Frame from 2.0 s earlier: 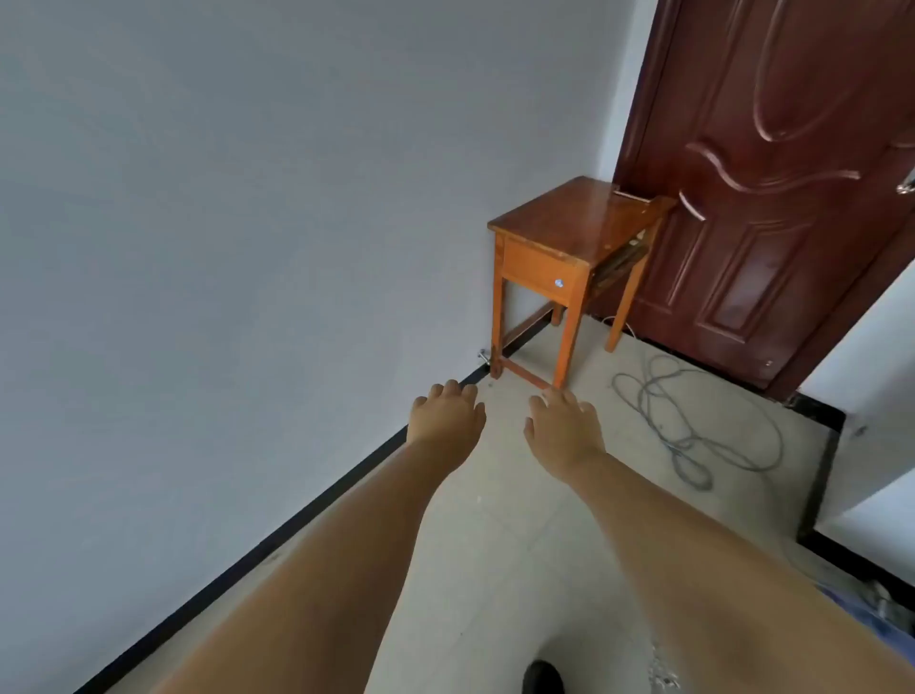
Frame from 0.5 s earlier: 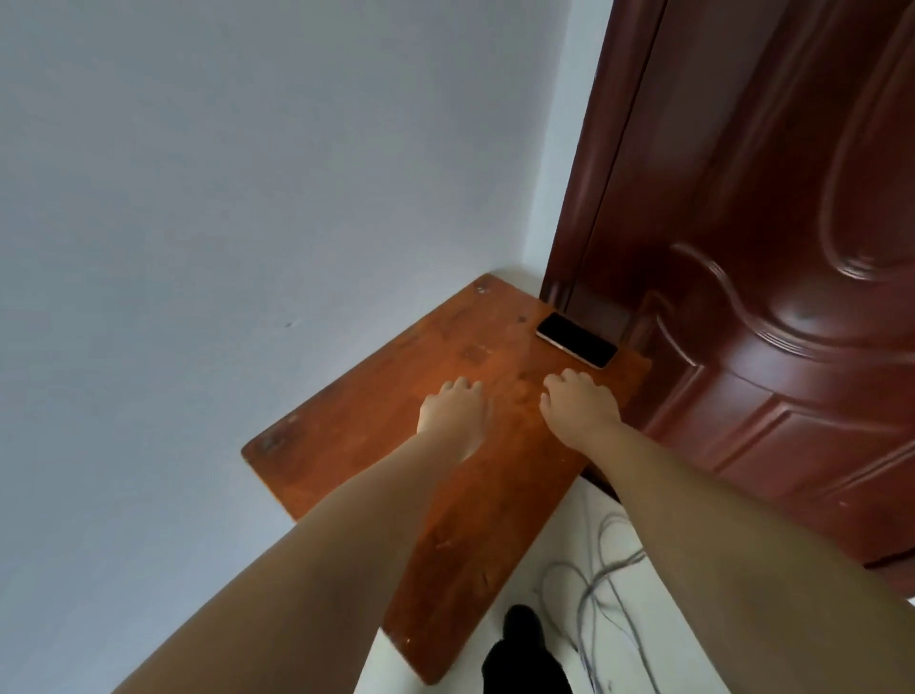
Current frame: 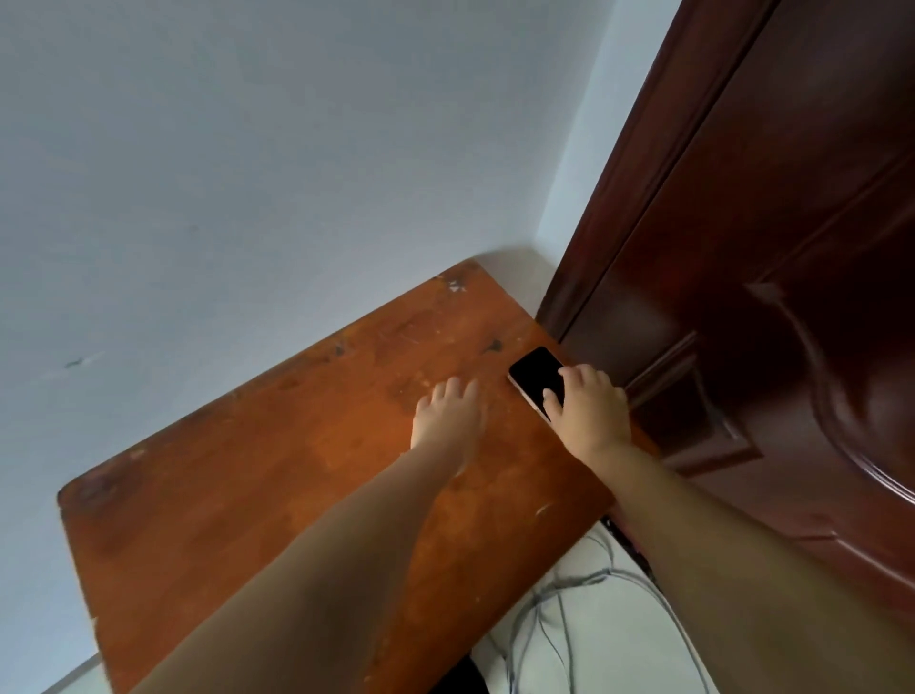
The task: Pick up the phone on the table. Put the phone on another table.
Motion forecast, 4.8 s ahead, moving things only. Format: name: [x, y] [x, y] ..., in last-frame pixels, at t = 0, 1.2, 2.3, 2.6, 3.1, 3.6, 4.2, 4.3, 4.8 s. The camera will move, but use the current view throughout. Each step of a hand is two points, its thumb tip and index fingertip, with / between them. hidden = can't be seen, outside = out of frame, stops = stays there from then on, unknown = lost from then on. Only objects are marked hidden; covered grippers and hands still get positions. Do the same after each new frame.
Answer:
black smartphone: [545, 384] [422, 338] hidden hidden hidden hidden hidden hidden hidden
left hand: [481, 406]/[474, 377] [344, 390]/[333, 387] unknown
right hand: [546, 387]/[563, 369] [412, 379]/[446, 315] unknown

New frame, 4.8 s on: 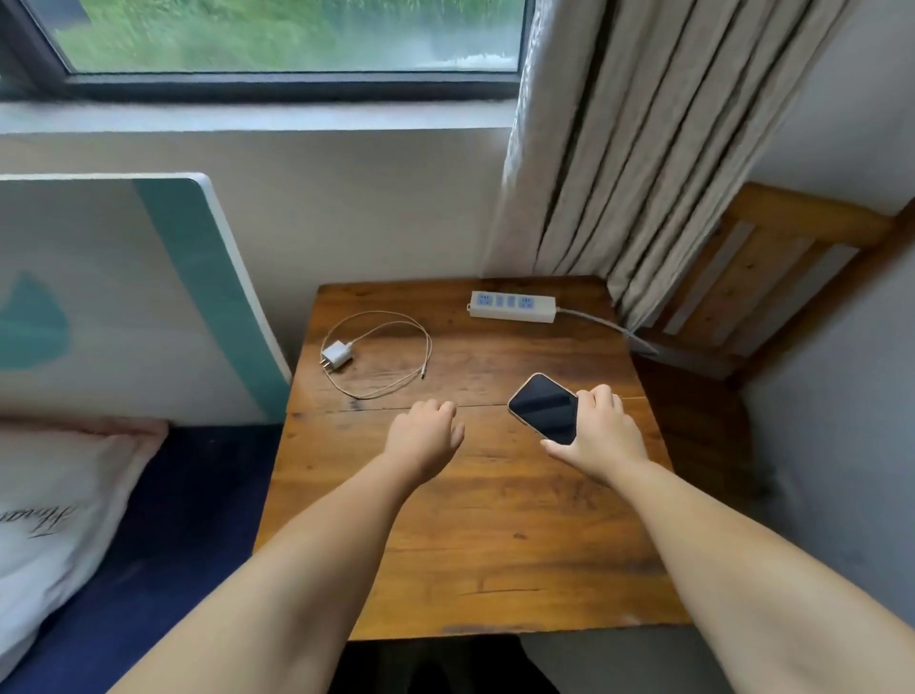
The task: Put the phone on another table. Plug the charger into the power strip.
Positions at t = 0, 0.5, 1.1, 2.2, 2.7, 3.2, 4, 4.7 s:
black smartphone: [552, 411] [544, 374] [545, 396] hidden [557, 409] stops
white charger plug: [336, 353] [336, 353] [336, 353] [338, 354] [410, 301] [531, 262] [515, 288] [509, 288]
white charging cable: [375, 365] [375, 365] [375, 365] [381, 369] [412, 369] [446, 363] [458, 382] [456, 385]
left hand: [459, 419]/[447, 416] [478, 387]/[472, 369] [475, 399]/[471, 375] [341, 388]/[339, 392] [353, 365]/[351, 365] [379, 356]/[383, 353] [392, 350]/[405, 351] [394, 345]/[403, 345]
right hand: [540, 437]/[577, 403] [530, 381]/[560, 363] [529, 402]/[561, 380] [372, 338]/[371, 340] [424, 300]/[422, 307] [553, 260]/[552, 272] [526, 283]/[534, 290] [507, 302]/[508, 289]

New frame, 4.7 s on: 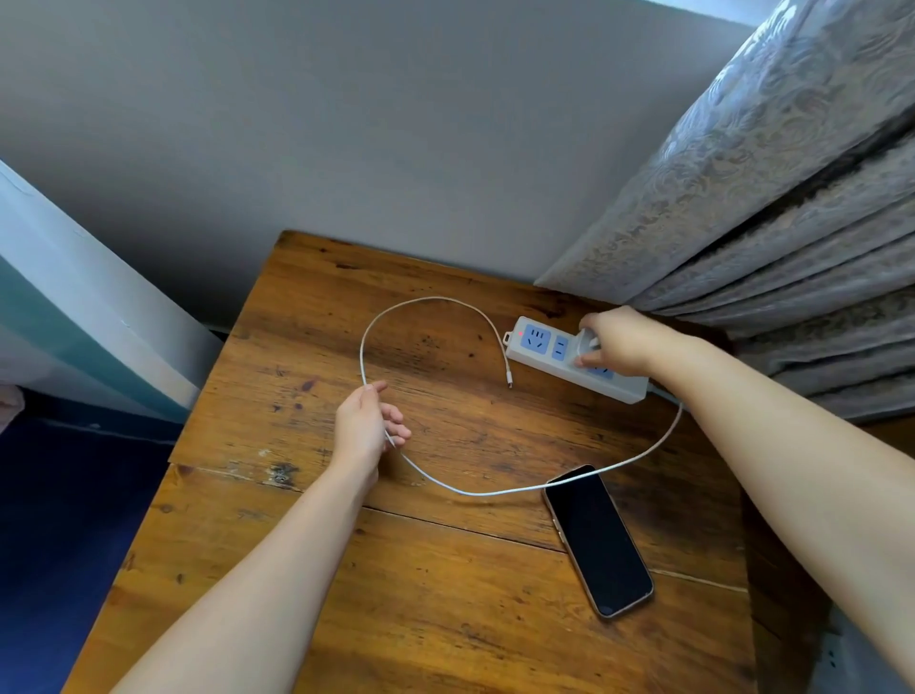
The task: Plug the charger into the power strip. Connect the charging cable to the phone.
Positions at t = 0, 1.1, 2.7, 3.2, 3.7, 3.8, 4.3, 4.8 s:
black smartphone: [598, 541] [598, 541] [589, 530] [539, 543] [529, 574] [521, 576] [484, 557] [409, 420]
white charging cable: [450, 488] [443, 476] [436, 408] [417, 417] [440, 399] [448, 391] [461, 374] [508, 394]
left hand: [368, 386]/[385, 380] [398, 390]/[416, 374] [561, 565]/[555, 525] [512, 477]/[552, 488] [518, 519]/[563, 542] [507, 510]/[560, 534] [412, 467]/[526, 508] [323, 386]/[424, 374]
right hand: [574, 362]/[582, 331] [577, 353]/[583, 309] [664, 488]/[648, 492] [602, 490]/[600, 488] [568, 468]/[557, 458] [591, 445]/[578, 435] [702, 413]/[683, 389] [502, 529]/[473, 538]

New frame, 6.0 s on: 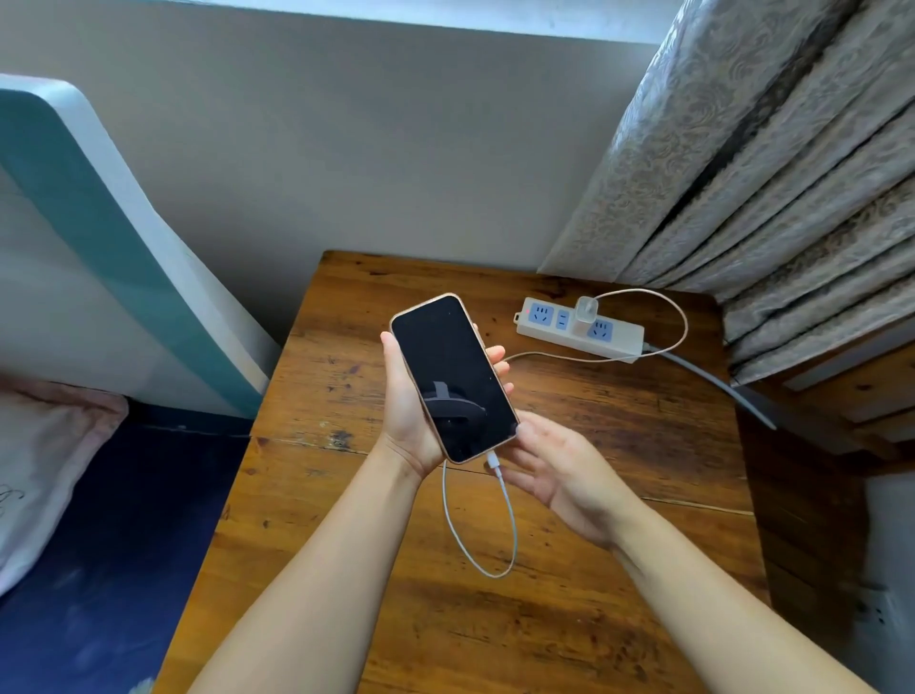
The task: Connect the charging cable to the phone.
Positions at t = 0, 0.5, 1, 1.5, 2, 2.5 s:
black smartphone: [453, 378] [470, 394] [466, 397] [433, 395] [395, 382] [389, 373]
white charging cable: [523, 355] [504, 361] stops
left hand: [392, 331]/[478, 333] [413, 349]/[461, 348] [411, 353]/[436, 346] [380, 356]/[397, 352] [351, 349]/[360, 349] [348, 343]/[355, 342]
right hand: [508, 425]/[482, 408] [525, 433]/[504, 409] [518, 433]/[499, 409] [479, 422]/[467, 407] [437, 398]/[427, 392] [433, 386]/[424, 385]

